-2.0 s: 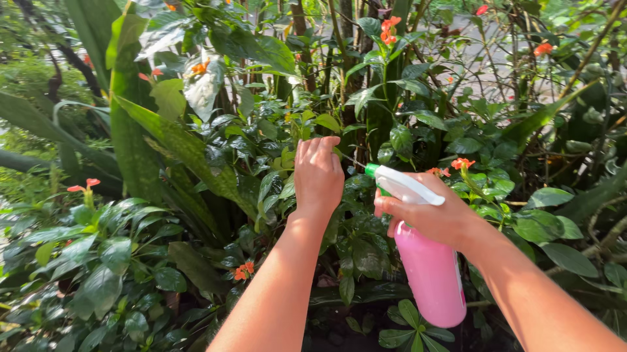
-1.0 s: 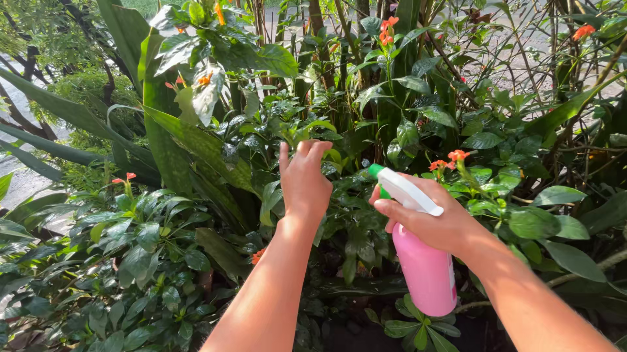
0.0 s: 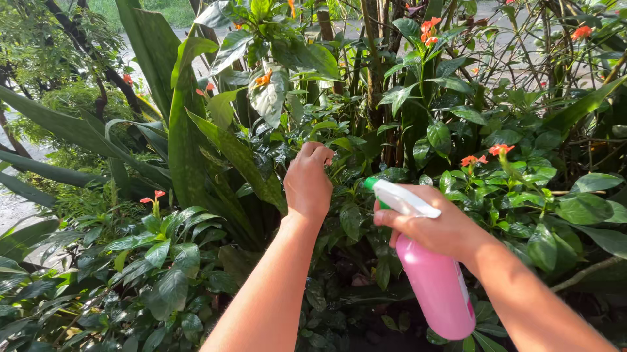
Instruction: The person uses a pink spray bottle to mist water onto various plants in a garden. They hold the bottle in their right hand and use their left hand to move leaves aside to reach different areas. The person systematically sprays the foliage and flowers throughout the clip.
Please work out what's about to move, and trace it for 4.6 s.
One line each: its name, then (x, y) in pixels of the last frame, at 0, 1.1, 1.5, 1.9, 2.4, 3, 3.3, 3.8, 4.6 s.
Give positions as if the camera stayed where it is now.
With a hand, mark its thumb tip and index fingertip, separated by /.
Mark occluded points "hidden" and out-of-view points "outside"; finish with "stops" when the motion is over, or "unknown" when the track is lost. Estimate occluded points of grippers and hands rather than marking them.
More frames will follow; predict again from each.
pink spray bottle: (429, 266) (411, 255) (418, 256) (413, 250) (417, 256) (413, 251) (409, 242) (409, 251) (414, 267)
left hand: (317, 170)/(329, 158) (314, 173)/(317, 160) (328, 179)/(323, 158) (321, 171)/(321, 166) (314, 172)/(311, 166) (311, 172)/(312, 164) (308, 168)/(312, 162) (302, 171)/(308, 162) (302, 179)/(297, 167)
right hand: (376, 218)/(379, 215) (366, 205)/(367, 205) (368, 206)/(373, 207) (364, 204)/(368, 204) (362, 209)/(371, 210) (366, 200)/(370, 201) (363, 197)/(368, 194) (360, 208)/(365, 204) (358, 223)/(365, 223)

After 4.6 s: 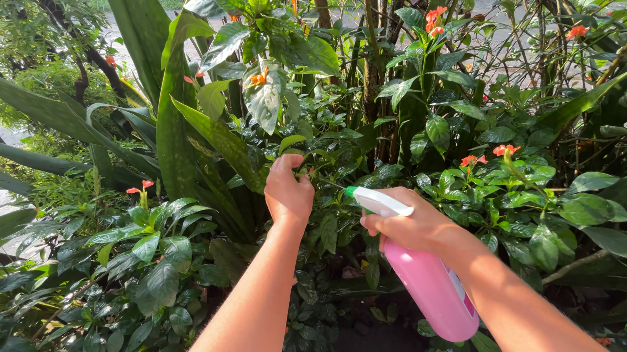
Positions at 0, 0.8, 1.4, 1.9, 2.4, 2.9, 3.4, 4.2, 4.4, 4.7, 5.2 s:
pink spray bottle: (420, 270) (417, 266) (402, 260) (402, 263) (404, 262) (400, 264) (402, 262) (407, 251) (407, 244) (410, 240) (421, 254)
left hand: (303, 175)/(298, 161) (294, 182)/(301, 161) (290, 194)/(297, 176) (293, 172)/(276, 160) (307, 189)/(305, 169) (312, 191)/(308, 164) (317, 193)/(315, 167) (324, 184)/(325, 156) (318, 171)/(321, 149) (313, 158)/(316, 143) (319, 155)/(321, 147)
right hand: (363, 223)/(370, 222) (364, 220)/(369, 218) (349, 220)/(354, 217) (354, 221)/(355, 218) (354, 214)/(359, 211) (343, 226)/(350, 222) (352, 220)/(353, 215) (367, 203)/(370, 201) (366, 195)/(370, 192) (372, 190)/(374, 187) (374, 204)/(376, 204)

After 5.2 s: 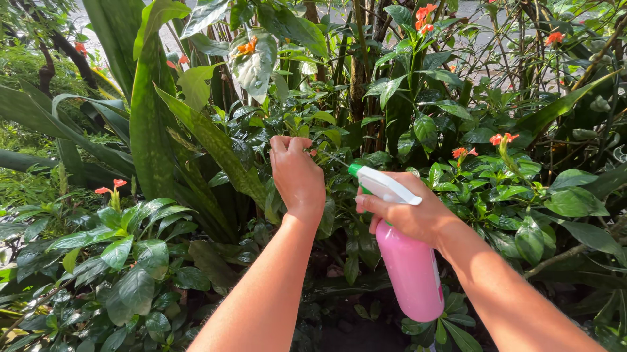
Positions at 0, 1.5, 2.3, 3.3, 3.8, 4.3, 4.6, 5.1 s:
pink spray bottle: (405, 249) (432, 256) (496, 281) (560, 276) (596, 286) (604, 285) (609, 289) outside
left hand: (303, 153)/(305, 144) (356, 160)/(358, 151) (410, 173)/(419, 165) (503, 171)/(497, 135) (512, 161)/(515, 144) (517, 151)/(522, 140) (525, 152)/(521, 141) (539, 142)/(533, 125)
right hand: (358, 201)/(360, 201) (394, 203)/(393, 203) (462, 216)/(466, 215) (535, 208)/(532, 204) (563, 215)/(557, 213) (572, 212)/(564, 209) (572, 217)/(562, 215) (622, 211)/(613, 211)

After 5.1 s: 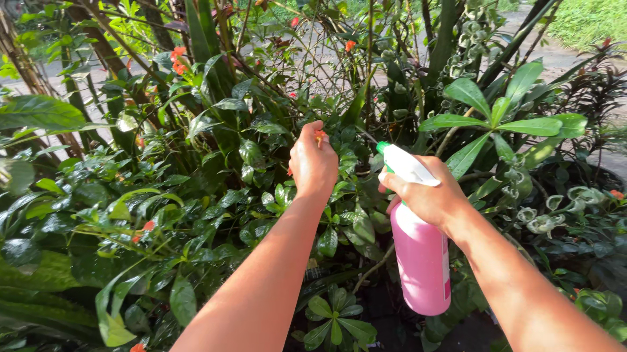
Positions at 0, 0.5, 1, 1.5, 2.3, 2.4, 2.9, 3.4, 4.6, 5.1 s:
pink spray bottle: (418, 237) (439, 239) (405, 262) (331, 280) (300, 329) (301, 326) outside outside outside outside
left hand: (324, 138)/(318, 124) (336, 132)/(333, 121) (330, 139)/(335, 127) (306, 151)/(310, 150) (302, 181)/(305, 177) (301, 182)/(305, 178) (298, 198)/(291, 174) (299, 225)/(295, 205) (281, 231)/(285, 206) (259, 225)/(264, 201)
right hand: (384, 179)/(383, 179) (407, 180)/(406, 179) (378, 198)/(378, 199) (313, 217)/(319, 214) (290, 253)/(298, 255) (292, 252)/(300, 252) (305, 273)/(312, 276) (321, 298)/(329, 302) (256, 290)/(272, 296) (239, 274)/(252, 276)

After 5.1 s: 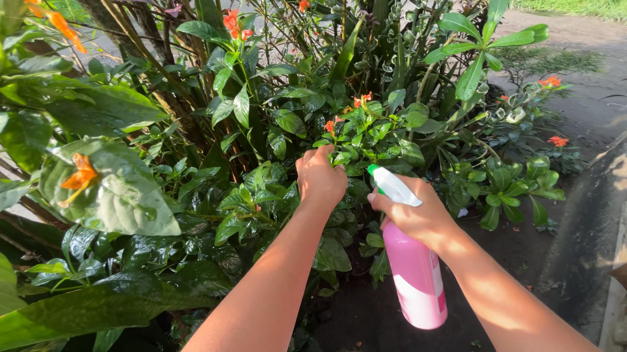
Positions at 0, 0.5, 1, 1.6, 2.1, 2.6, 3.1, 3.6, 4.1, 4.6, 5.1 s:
pink spray bottle: (410, 253) (402, 241) (400, 237) (421, 228) (420, 225) (415, 236) (415, 233) (406, 225) (392, 218) (385, 217) (375, 220)
left hand: (338, 169)/(330, 148) (330, 161)/(321, 141) (332, 157)/(321, 139) (353, 151)/(341, 132) (346, 161)/(346, 143) (347, 169)/(337, 142) (349, 168)/(333, 141) (357, 167)/(341, 137) (345, 156)/(329, 128) (340, 157)/(324, 127) (331, 158)/(318, 130)
right hand: (372, 199)/(376, 200) (368, 185)/(373, 189) (366, 185)/(369, 188) (386, 172)/(385, 174) (384, 171)/(386, 173) (371, 184)/(375, 183) (382, 178)/(385, 179) (377, 172)/(377, 173) (368, 162)/(369, 157) (362, 159)/(364, 160) (351, 166)/(352, 171)

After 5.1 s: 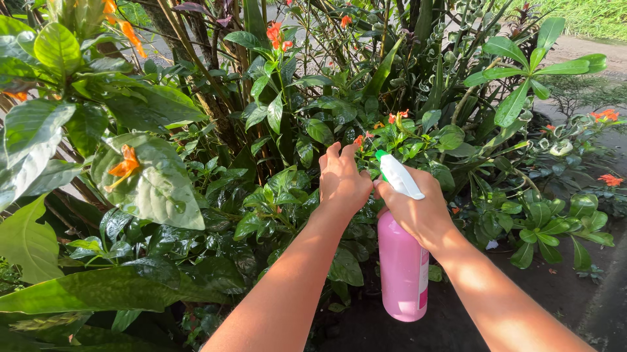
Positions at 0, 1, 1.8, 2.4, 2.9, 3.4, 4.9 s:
pink spray bottle: (403, 244) (393, 248) (389, 196) (379, 196) (371, 215) (372, 223) (370, 214)
left hand: (363, 176)/(352, 146) (361, 178)/(355, 148) (410, 194)/(381, 129) (396, 151)/(374, 130) (380, 167)/(373, 163) (386, 168)/(372, 167) (375, 159)/(364, 161)
right hand: (383, 187)/(383, 192) (381, 182)/(384, 187) (373, 143)/(384, 131) (400, 145)/(403, 118) (395, 172)/(402, 142) (403, 179)/(410, 152) (405, 190)/(411, 163)

